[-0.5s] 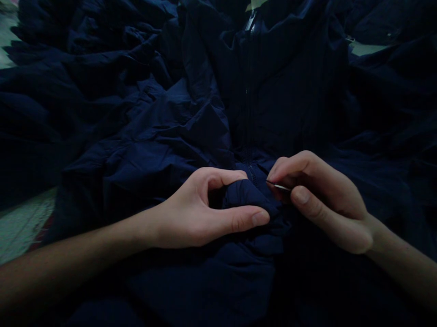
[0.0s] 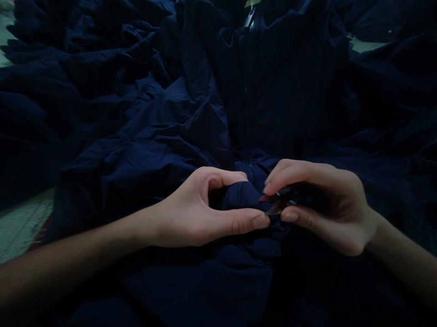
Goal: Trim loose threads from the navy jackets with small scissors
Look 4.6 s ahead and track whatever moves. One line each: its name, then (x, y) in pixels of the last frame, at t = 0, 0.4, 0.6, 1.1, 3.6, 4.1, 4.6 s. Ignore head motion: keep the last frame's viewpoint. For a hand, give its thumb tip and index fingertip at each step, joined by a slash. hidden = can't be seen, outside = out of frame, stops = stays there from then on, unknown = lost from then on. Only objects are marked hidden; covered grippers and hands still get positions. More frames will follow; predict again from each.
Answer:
small thread snips: (279, 201) (279, 201) (278, 202) (275, 203) (303, 171) (272, 171) (272, 175)
navy hooded jacket: (242, 145) (243, 146) (244, 146) (246, 146) (262, 165) (242, 161) (245, 161)
left hand: (263, 231)/(255, 225) (265, 230)/(253, 225) (269, 237)/(254, 226) (278, 240)/(258, 226) unknown
right hand: (278, 218)/(269, 200) (278, 215)/(268, 199) (276, 216)/(267, 200) (274, 215)/(267, 203) (280, 166)/(274, 174) (270, 174)/(255, 162) (269, 177)/(254, 167)

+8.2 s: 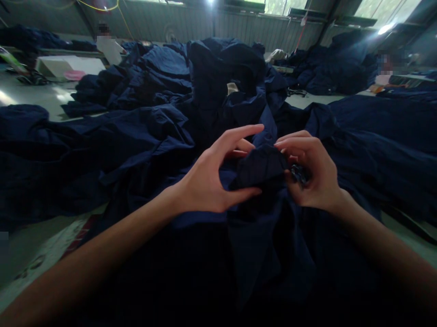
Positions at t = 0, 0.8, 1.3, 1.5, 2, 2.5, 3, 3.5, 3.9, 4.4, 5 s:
small thread snips: (298, 174) (299, 187) (320, 187) (325, 184) (328, 163) (305, 189) (315, 190) (306, 204) (311, 205) (305, 153) (279, 176)
navy hooded jacket: (236, 182) (237, 181) (238, 183) (238, 183) (240, 179) (241, 178) (238, 178) (236, 179) (234, 174) (234, 170) (236, 164)
left hand: (260, 195)/(268, 132) (261, 191)/(277, 167) (277, 208)/(267, 164) (272, 203)/(261, 185) (268, 199)/(263, 193) (266, 197)/(263, 187) (265, 197)/(259, 189) (263, 191)/(257, 182) (262, 192)/(256, 181) (263, 191)/(253, 183) (261, 200)/(255, 192)
right hand: (276, 175)/(273, 152) (269, 201)/(262, 169) (283, 184)/(283, 173) (281, 182)/(280, 162) (282, 178)/(276, 156) (278, 177)/(267, 181) (276, 188)/(279, 192) (275, 206)/(278, 207) (277, 209)/(278, 212) (306, 161)/(285, 151) (280, 183)/(269, 166)

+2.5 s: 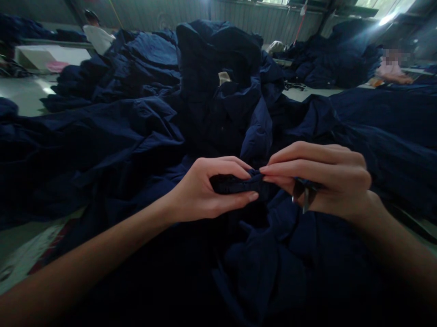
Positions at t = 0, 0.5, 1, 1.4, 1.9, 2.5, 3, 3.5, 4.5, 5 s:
small thread snips: (302, 193) (315, 195) (304, 209) (310, 210) (303, 151) (274, 176) (268, 184) (270, 184) (267, 189) (265, 191)
navy hooded jacket: (231, 180) (227, 179) (226, 180) (225, 174) (225, 170) (228, 163) stops
left hand: (259, 201)/(256, 190) (258, 200)/(252, 191) (256, 193)/(250, 183) (255, 195)/(249, 182) (256, 193)/(246, 184) (255, 203)/(248, 194) (256, 204)/(250, 195) stops
right hand: (272, 178)/(260, 184) (270, 192)/(273, 196) (269, 211)/(272, 212) (271, 213)/(272, 217) (305, 161)/(280, 148) (275, 183)/(263, 166) (269, 190)/(257, 180) (272, 188)/(258, 178) (268, 191)/(258, 184) (267, 191)/(258, 189)

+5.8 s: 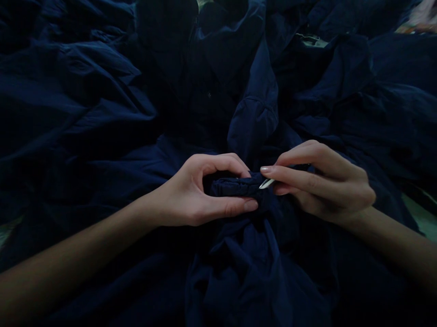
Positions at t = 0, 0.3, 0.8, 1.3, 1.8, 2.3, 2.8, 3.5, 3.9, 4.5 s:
small thread snips: (270, 183) (304, 171) (294, 188) (313, 159) (317, 154) (323, 171) (334, 192) (318, 184) (334, 182) (305, 183)
navy hooded jacket: (218, 147) (219, 147) (213, 151) (214, 153) (218, 154) (219, 160) (217, 160) (221, 159) (220, 159) (214, 158)
left hand: (255, 207)/(250, 193) (259, 201)/(253, 189) (246, 202)/(255, 151) (244, 158)/(251, 164) (247, 162)/(225, 182) (261, 238)/(232, 238) (265, 273)/(237, 250) (271, 262)/(250, 254) (279, 286)/(242, 261) (284, 265)/(282, 241)
right hand: (270, 187)/(258, 179) (288, 196)/(274, 150) (278, 186)/(275, 189) (287, 165)/(293, 164) (289, 166)/(294, 167) (295, 189)/(296, 189) (287, 226)/(302, 194) (285, 206)/(287, 190) (308, 203)/(312, 192) (272, 207)/(285, 193)

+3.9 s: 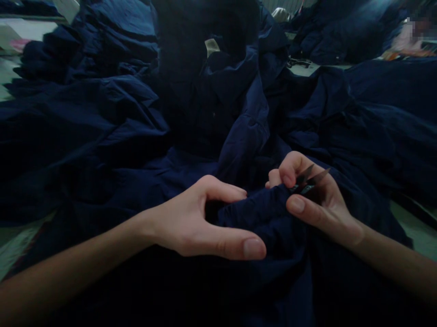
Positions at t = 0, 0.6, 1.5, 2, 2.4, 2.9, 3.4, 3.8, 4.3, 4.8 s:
small thread snips: (306, 183) (288, 185) (266, 207) (261, 215) (275, 187) (281, 187) (278, 186) (278, 187) (279, 194) (281, 191)
left hand: (267, 263)/(238, 247) (270, 247)/(267, 225) (270, 261)/(240, 238) (271, 272)/(246, 245) (266, 253)/(259, 241) (256, 232)/(249, 235) (259, 246)/(242, 246) (261, 241)/(257, 239) (269, 256)/(247, 247) (265, 227)/(254, 230)
right hand: (286, 197)/(293, 192) (263, 203)/(275, 194) (266, 221)/(254, 203) (262, 227)/(253, 216) (281, 195)/(265, 187) (295, 197)/(267, 179) (268, 204)/(266, 188) (268, 205)/(266, 187) (269, 204)/(265, 191) (279, 203)/(277, 187)

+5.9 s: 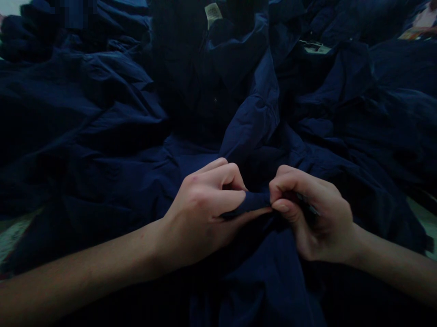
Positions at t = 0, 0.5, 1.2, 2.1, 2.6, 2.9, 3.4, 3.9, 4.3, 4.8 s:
small thread snips: (306, 205) (309, 214) (319, 221) (282, 195) (272, 210) (267, 213) (276, 209) (310, 211) (294, 237) (304, 214)
left hand: (269, 209)/(247, 221) (268, 203)/(241, 220) (263, 205)/(240, 218) (272, 256)/(246, 233) (275, 262)/(244, 237) (278, 256)/(251, 240) (280, 255)/(242, 237) (276, 252)/(243, 242) (275, 246)/(248, 242) (275, 241)/(243, 235)
right hand: (271, 201)/(276, 210) (270, 211)/(275, 214) (273, 216)/(279, 218) (282, 203)/(269, 184) (274, 210)/(260, 200) (271, 212)/(259, 206) (278, 208)/(267, 202) (270, 233)/(264, 201) (270, 222)/(270, 226) (277, 217)/(282, 220)

